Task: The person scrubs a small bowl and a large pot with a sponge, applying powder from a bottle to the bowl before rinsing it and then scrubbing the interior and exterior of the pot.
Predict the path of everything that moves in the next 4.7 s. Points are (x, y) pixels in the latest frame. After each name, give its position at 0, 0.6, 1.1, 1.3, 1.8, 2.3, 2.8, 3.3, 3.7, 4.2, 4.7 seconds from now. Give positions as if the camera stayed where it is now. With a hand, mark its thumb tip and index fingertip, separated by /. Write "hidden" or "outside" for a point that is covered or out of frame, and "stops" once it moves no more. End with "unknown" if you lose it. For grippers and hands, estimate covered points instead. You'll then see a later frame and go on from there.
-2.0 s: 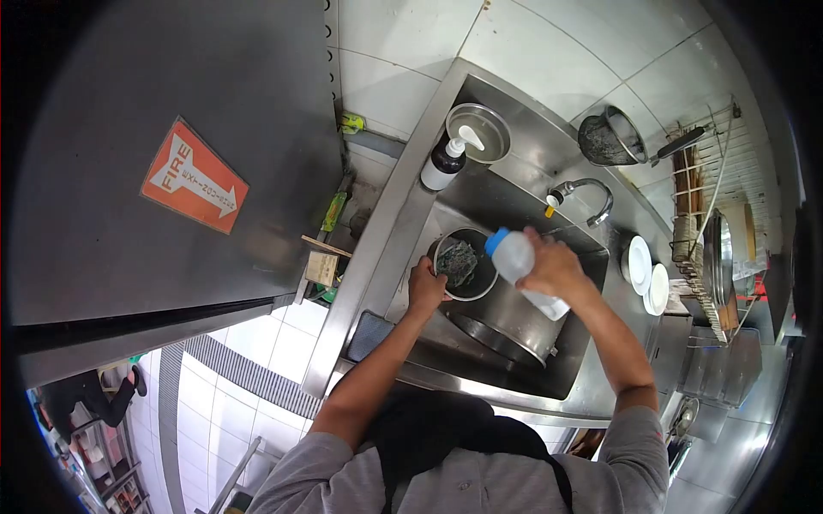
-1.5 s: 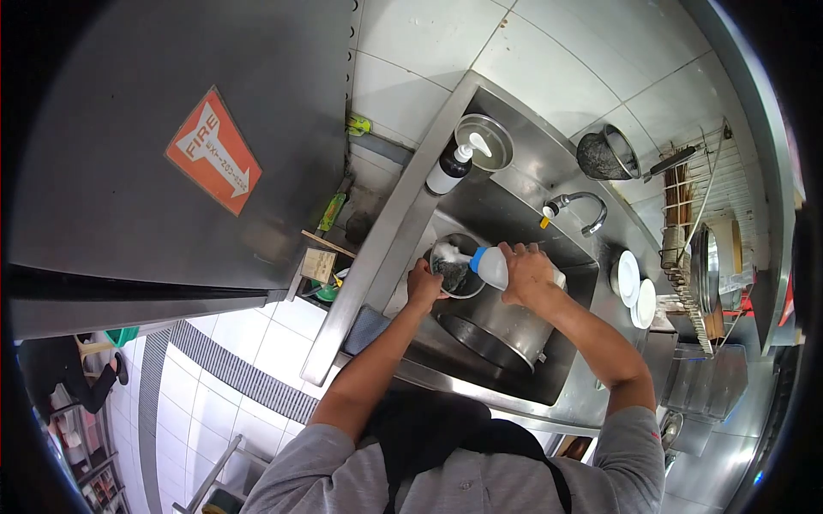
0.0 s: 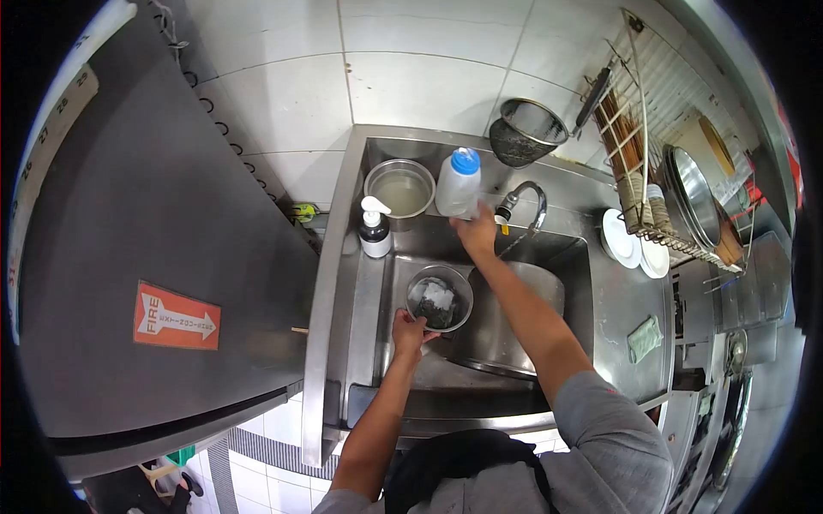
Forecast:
small steel bowl: (440, 298) (494, 284) (503, 279) (497, 279) (495, 267) (493, 274) (498, 259) (499, 264) (507, 275) (495, 271) (518, 263)
chrome faucet with yellow lever: (525, 206) (507, 208) (512, 206) stops
left hand: (426, 318)/(416, 315) (477, 301)/(468, 298) (488, 297)/(478, 294) (485, 293)/(476, 290) (484, 287)/(473, 283) (502, 253)/(500, 243) (503, 257)/(502, 238) (507, 250)/(509, 244) (507, 261)/(507, 253) (479, 294)/(463, 282) (495, 276)/(490, 269)
right hand: (453, 222)/(482, 200) (496, 237)/(499, 225) (517, 225)/(519, 208) (508, 252)/(503, 243) (512, 276)/(504, 268) (512, 278)/(514, 257) (511, 274)/(513, 248) (515, 271)/(521, 248) (519, 279)/(517, 257) (518, 283)/(516, 258) (491, 276)/(487, 258)

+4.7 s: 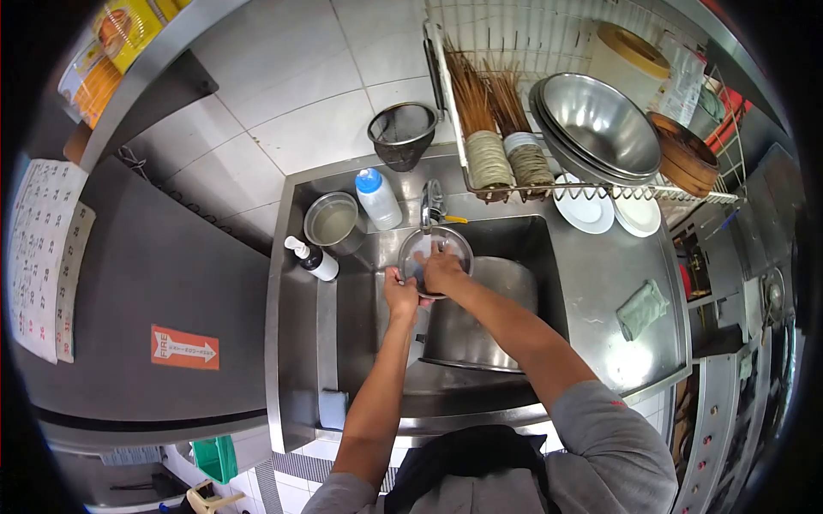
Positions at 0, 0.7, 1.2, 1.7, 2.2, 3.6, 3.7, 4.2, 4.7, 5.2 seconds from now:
small steel bowl: (435, 261) (441, 260) (431, 263) (435, 257) (424, 245) (425, 267) (424, 267) (426, 284) (418, 250) (428, 260)
left hand: (414, 278)/(404, 273) (420, 277)/(411, 272) (411, 280)/(404, 277) (402, 285)/(395, 281) (409, 349)/(407, 343) (404, 389)/(404, 382) (403, 389)/(403, 382) (409, 387)/(410, 379) (408, 381)/(409, 374) (386, 300)/(388, 298)
right hand: (425, 278)/(421, 261) (425, 270)/(437, 268) (426, 272)/(412, 261) (465, 239)/(461, 222) (443, 248)/(437, 240) (448, 265)/(442, 251) (448, 266)/(443, 251) (451, 280)/(440, 268) (445, 255)/(438, 238) (459, 264)/(449, 248)

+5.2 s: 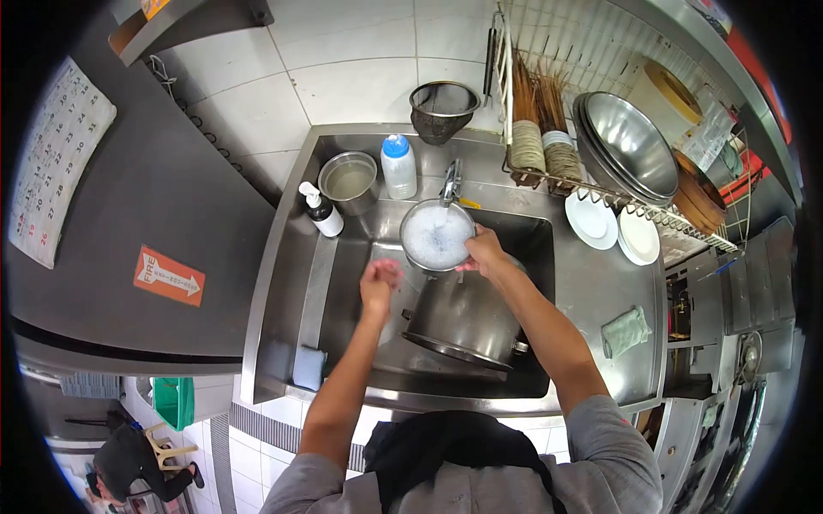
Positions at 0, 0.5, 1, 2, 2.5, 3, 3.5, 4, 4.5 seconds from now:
small steel bowl: (437, 235) (455, 242) (438, 246) (569, 336) (595, 351) (585, 348) stops
large steel pot: (464, 315) (464, 315) (464, 315) (464, 315) (469, 301) (437, 299) (444, 305) (436, 307) (437, 307)
light blue sponge: hidden hidden hidden hidden hidden hidden (611, 331) (415, 294) (466, 258)
chrome faucet with yellow lever: (451, 182) (451, 182) (437, 190) (451, 184) stops
left hand: (389, 264)/(391, 264) (438, 214)/(441, 202) (430, 202)/(440, 192) (403, 284)/(391, 264) (415, 308)/(416, 307) (408, 301)/(389, 296) (403, 312)/(398, 320) (395, 323)/(391, 323) (395, 327)/(397, 327)
right hand: (467, 245)/(460, 228) (479, 251)/(476, 232) (468, 251)/(470, 233) (594, 351)/(593, 336) (612, 371)/(627, 356) (572, 349)/(586, 328) (597, 341)/(617, 339) (414, 304)/(412, 283) (435, 285)/(437, 277)

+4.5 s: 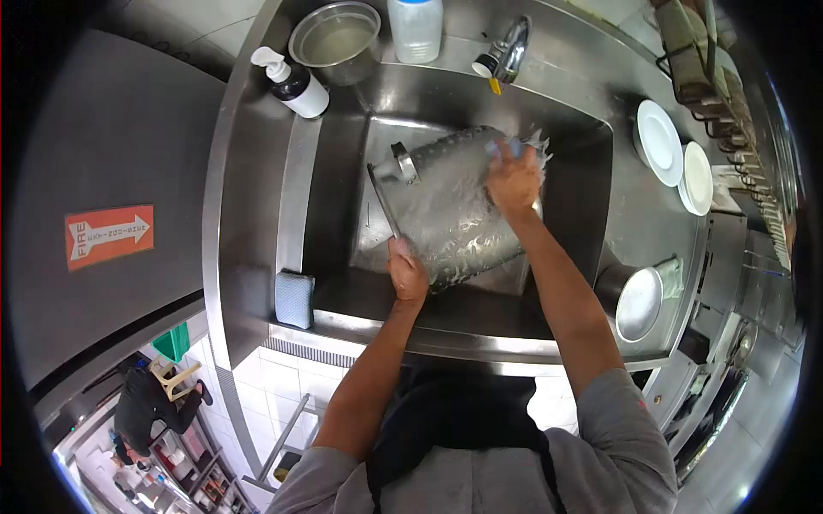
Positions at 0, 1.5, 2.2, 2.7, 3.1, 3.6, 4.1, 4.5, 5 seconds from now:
large steel pot: (457, 208) (474, 185) (474, 187) (473, 189) (472, 201) (476, 199) (477, 194) (473, 193) (475, 188)
light blue sponge: (507, 154) (429, 199) (462, 193) (438, 201) (443, 195) (434, 189) (413, 150) (429, 214) (479, 206)
left hand: (404, 241)/(405, 240) (409, 204)/(417, 199) (426, 212)/(419, 212) (434, 234)/(426, 235) (410, 188)/(404, 196) (414, 188)/(409, 199) (415, 190)/(410, 199) (411, 202)/(415, 207) (413, 194)/(415, 194)
right hand: (461, 186)/(463, 174) (422, 213)/(417, 187) (457, 208)/(459, 186) (435, 217)/(436, 190) (447, 208)/(442, 187) (428, 197)/(425, 175) (407, 154)/(401, 142) (434, 221)/(424, 198) (471, 220)/(478, 199)

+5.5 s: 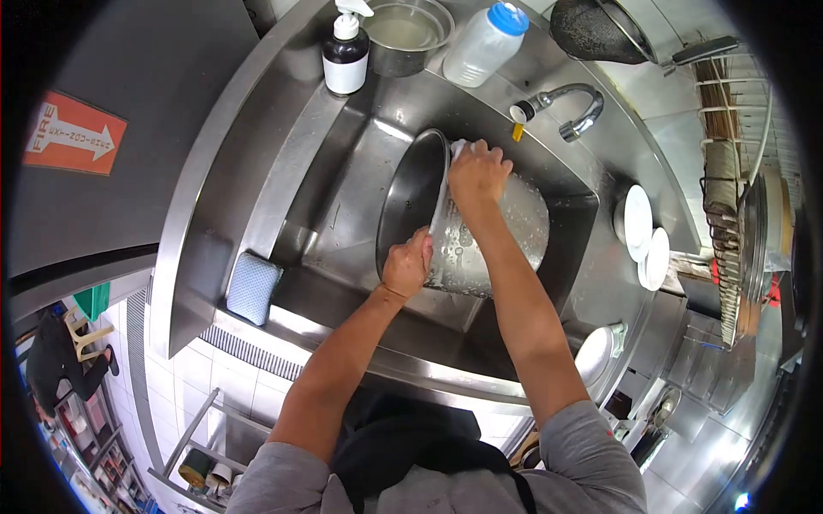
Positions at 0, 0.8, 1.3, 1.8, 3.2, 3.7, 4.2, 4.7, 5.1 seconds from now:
large steel pot: (465, 221) (463, 223) (469, 220) (475, 219) (487, 226) (491, 225) (479, 220) stops
light blue sponge: (462, 155) (459, 164) (459, 182) (469, 258) (531, 222) (495, 254) (543, 229) (545, 202) (541, 207)
left hand: (429, 239)/(429, 228) (425, 252)/(424, 243) (429, 256)/(427, 250) (432, 257)/(429, 251) (447, 213)/(437, 220) (447, 220)/(436, 225) (443, 217)/(431, 218) stops
right hand: (460, 162)/(468, 141) (456, 181)/(463, 158) (448, 207)/(461, 185) (463, 266)/(483, 251) (524, 232)/(543, 219) (504, 258)/(520, 236) (535, 233)/(557, 224) (537, 209)/(552, 198) (532, 211)/(552, 204)

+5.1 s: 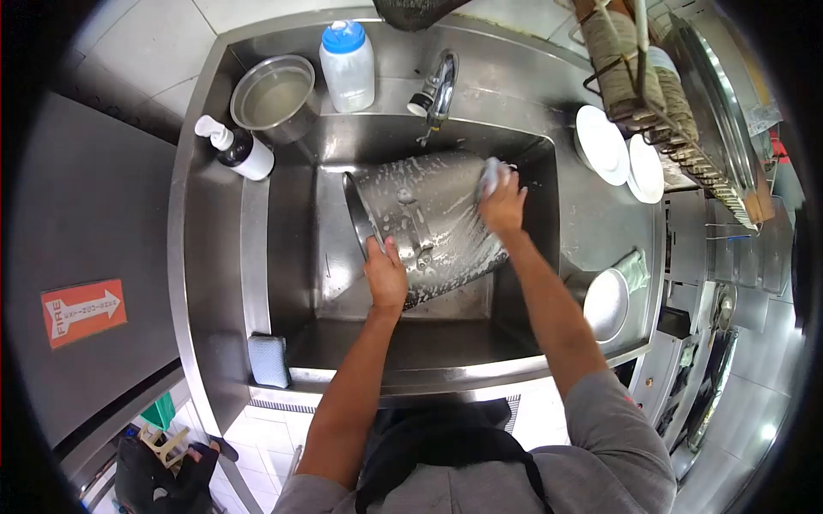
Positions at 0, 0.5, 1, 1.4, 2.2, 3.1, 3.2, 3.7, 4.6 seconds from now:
large steel pot: (430, 225) (429, 225) (423, 222) (426, 215) (426, 214) (401, 219) (400, 215) (400, 221) (405, 213)
light blue sponge: (491, 179) (421, 199) (463, 168) (457, 193) (478, 199) (447, 156) (403, 211) (407, 175) (429, 170)
left hand: (388, 240)/(382, 247) (389, 238)/(382, 243) (388, 229)/(379, 235) (384, 221)/(377, 226) (383, 216)/(376, 221) (382, 218)/(374, 223) (382, 217)/(373, 224) (385, 224)/(375, 230) (385, 215)/(375, 220)
right hand: (485, 187)/(501, 170) (423, 219)/(418, 187) (454, 189)/(458, 165) (454, 204)/(462, 181) (476, 210)/(487, 186) (443, 161)/(451, 144) (407, 217)/(406, 188) (408, 176)/(409, 153) (422, 180)/(429, 149)

